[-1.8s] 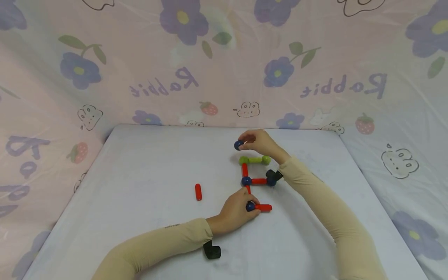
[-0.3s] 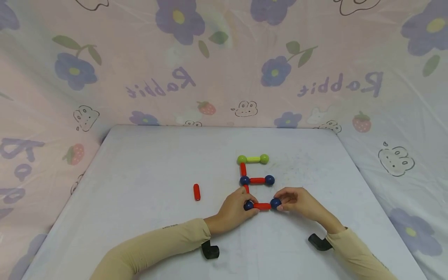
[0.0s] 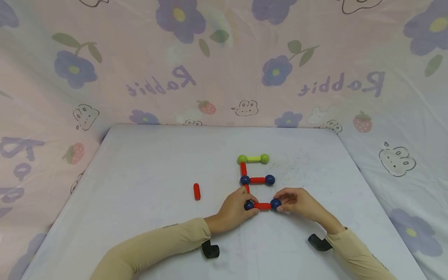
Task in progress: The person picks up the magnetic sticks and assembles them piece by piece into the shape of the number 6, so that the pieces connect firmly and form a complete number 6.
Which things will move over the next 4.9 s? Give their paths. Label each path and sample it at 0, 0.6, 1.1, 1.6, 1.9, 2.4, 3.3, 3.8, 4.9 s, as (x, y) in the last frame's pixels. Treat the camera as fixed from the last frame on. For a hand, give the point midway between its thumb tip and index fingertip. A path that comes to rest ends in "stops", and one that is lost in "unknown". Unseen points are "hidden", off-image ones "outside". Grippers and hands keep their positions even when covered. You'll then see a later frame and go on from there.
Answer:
dark blue magnetic ball: (276, 204) (276, 206) (277, 204) (282, 202) (285, 189) (286, 184) hidden hidden (285, 181)
right hand: (279, 206) (280, 202) (278, 206) (283, 203) (287, 191) (287, 185) (234, 171) (199, 188) (198, 195)

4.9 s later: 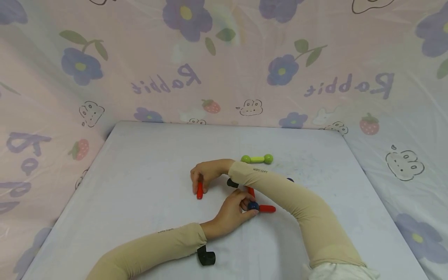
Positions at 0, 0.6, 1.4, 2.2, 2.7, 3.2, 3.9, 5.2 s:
red magnetic stick: (199, 191) (199, 191) (203, 187) (234, 169) (265, 170) (278, 186) (277, 194) (275, 195)
left hand: (258, 209) (259, 209) (259, 209) (259, 209) (261, 186) (272, 181) (272, 182) (267, 211)
right hand: (200, 194) (201, 194) (204, 191) (236, 172) (268, 173) (280, 186) (280, 196) (294, 184)

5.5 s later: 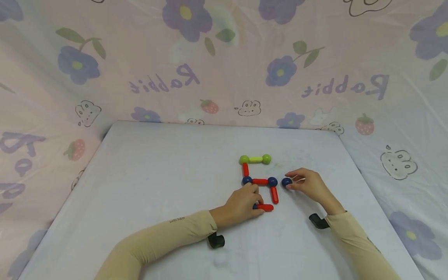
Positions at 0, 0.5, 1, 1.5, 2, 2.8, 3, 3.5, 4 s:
dark blue magnetic ball: (286, 183) (288, 184) (286, 192) (280, 203) stops
left hand: (265, 210) (265, 210) (266, 211) (266, 211) (266, 211) (266, 210) (266, 210) (274, 196) (279, 198)
right hand: (290, 182) (290, 184) (289, 193) (284, 205) stops

